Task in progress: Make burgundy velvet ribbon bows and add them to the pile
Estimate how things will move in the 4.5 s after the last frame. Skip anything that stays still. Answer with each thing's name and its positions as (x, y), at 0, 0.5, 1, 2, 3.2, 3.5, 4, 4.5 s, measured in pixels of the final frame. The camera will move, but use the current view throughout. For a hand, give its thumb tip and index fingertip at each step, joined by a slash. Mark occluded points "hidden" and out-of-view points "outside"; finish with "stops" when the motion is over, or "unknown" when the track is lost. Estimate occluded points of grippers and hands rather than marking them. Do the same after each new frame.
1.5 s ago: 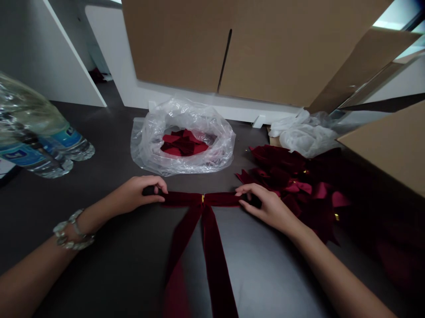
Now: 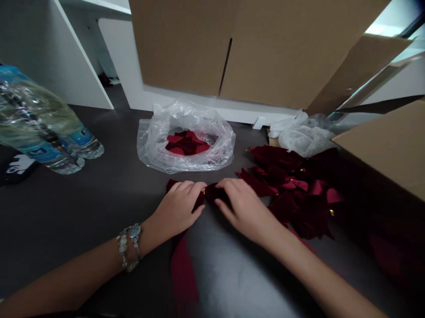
burgundy velvet bow with long tails: (205, 193) (204, 191) (201, 192) (194, 192) stops
short burgundy ribbon strip: hidden hidden hidden (191, 147) (190, 180) (190, 175) stops
left hand: (201, 204)/(207, 190) (191, 206)/(192, 209) (205, 218)/(202, 184) (200, 199)/(196, 192) (190, 180)/(190, 179) (193, 182)/(190, 174) (190, 176)/(187, 173) (189, 175)/(186, 172)
right hand: (221, 199)/(216, 190) (211, 195)/(208, 198) (203, 201)/(197, 198) (196, 152)/(190, 151) (196, 184)/(196, 183) (198, 177)/(202, 173) (197, 177)/(199, 175) (195, 176)/(198, 175)

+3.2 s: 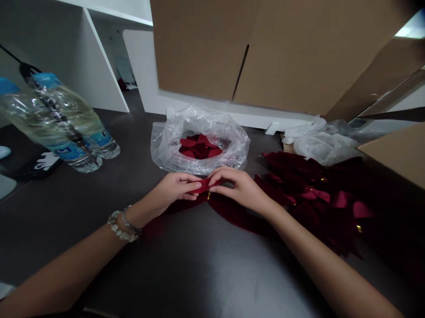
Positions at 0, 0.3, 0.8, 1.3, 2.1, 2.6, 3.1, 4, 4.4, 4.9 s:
burgundy velvet bow with long tails: (209, 197) (209, 197) (209, 197) (209, 197) (209, 197) (209, 197) (208, 198) (219, 196) (219, 196) (219, 200)
short burgundy ribbon strip: (204, 185) (204, 179) (206, 179) (206, 179) (209, 192) (206, 195) (207, 197) (218, 193) (217, 194) (217, 199)
left hand: (204, 184)/(203, 183) (207, 187)/(204, 178) (204, 181)/(201, 177) (203, 180)/(200, 176) (201, 202)/(206, 205) (205, 206)/(208, 209) (204, 218)/(205, 207) (216, 193)/(211, 192) (216, 198)/(217, 195) (219, 205)/(224, 193)
right hand: (211, 189)/(210, 188) (212, 182)/(215, 178) (211, 181)/(212, 179) (209, 181)/(212, 180) (213, 183)/(216, 183) (209, 185)/(209, 186) (218, 194)/(209, 197) (219, 200)/(226, 203) (220, 200)/(210, 199) (220, 203)/(214, 208)

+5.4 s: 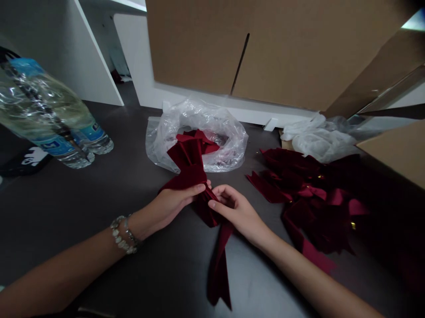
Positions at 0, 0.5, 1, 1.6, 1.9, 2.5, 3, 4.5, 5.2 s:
burgundy velvet bow with long tails: (205, 192) (209, 195) (210, 196) (211, 201) (213, 199) (211, 197) (212, 201) (209, 198) (208, 199)
short burgundy ribbon strip: (208, 192) (209, 194) (210, 195) (213, 200) (213, 202) (212, 202) (211, 202) (208, 198) (207, 199)
left hand: (204, 185)/(207, 180) (212, 198)/(212, 193) (211, 192)/(213, 197) (215, 205)/(207, 197) (211, 200)/(208, 197) (205, 194)/(211, 188) (208, 202)/(209, 190) (208, 197)/(208, 189) (209, 200)/(204, 194)
right hand: (208, 202)/(213, 197) (216, 200)/(211, 196) (217, 197)/(213, 196) (213, 198)/(220, 202) (237, 180)/(245, 177) (271, 161)/(246, 181) (211, 203)/(213, 206) (205, 203)/(209, 210) (210, 199)/(219, 203)

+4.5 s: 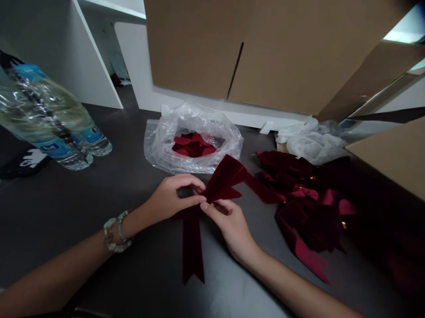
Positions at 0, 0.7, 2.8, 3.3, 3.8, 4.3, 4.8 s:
burgundy velvet bow with long tails: (205, 198) (203, 199) (201, 210) stops
left hand: (204, 197)/(204, 190) (205, 200)/(200, 194) (207, 247)/(209, 217) (201, 251)/(209, 216) (199, 246)/(209, 214) (213, 295)/(209, 228) (213, 298)/(208, 230)
right hand: (201, 204)/(205, 210) (206, 200)/(214, 203) (195, 290)/(185, 289) (219, 214)/(213, 206) (229, 206)/(225, 205) (257, 179)/(243, 186) (253, 180)/(241, 188)

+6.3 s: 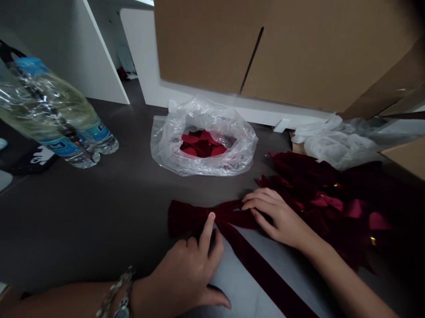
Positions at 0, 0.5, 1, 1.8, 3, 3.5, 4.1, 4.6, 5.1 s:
burgundy velvet bow with long tails: (212, 216) (213, 214) (212, 210) (218, 206) (220, 210) (217, 210) (225, 229) (222, 234) (221, 231)
short burgundy ribbon strip: hidden hidden hidden (219, 209) (223, 214) (224, 216) (227, 238) (224, 244) (222, 241)
left hand: (221, 311)/(217, 237) (209, 226)/(212, 225) (208, 212)/(213, 212) (220, 214)/(220, 200) (219, 219)/(218, 201) (217, 220)/(217, 207) (220, 237)/(228, 228) (217, 242)/(225, 238) (220, 229)/(223, 237)
right hand: (249, 213)/(243, 212) (247, 209)/(246, 205) (218, 250)/(213, 243) (227, 212)/(221, 209) (228, 210)/(225, 216) (254, 193)/(257, 193) (243, 215)/(228, 213) (239, 243)/(225, 225) (237, 239)/(222, 225)

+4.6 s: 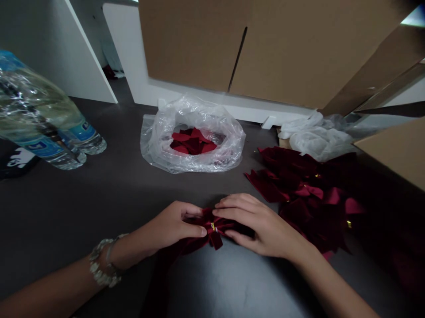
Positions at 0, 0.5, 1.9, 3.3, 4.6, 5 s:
burgundy velvet bow with long tails: (212, 226) (211, 224) (209, 215) (208, 217) (207, 221) (206, 221)
short burgundy ribbon strip: (214, 236) (213, 233) (204, 212) (206, 213) (208, 220) (207, 220)
left hand: (208, 234)/(215, 230) (210, 222)/(213, 229) (209, 214)/(204, 224) (212, 225)/(208, 224) (213, 227)/(208, 226) (212, 222)/(199, 217)
right hand: (228, 234)/(215, 217) (227, 230)/(212, 218) (226, 235)/(213, 234) (215, 220)/(212, 219) (217, 219)/(213, 220) (218, 225)/(212, 224)

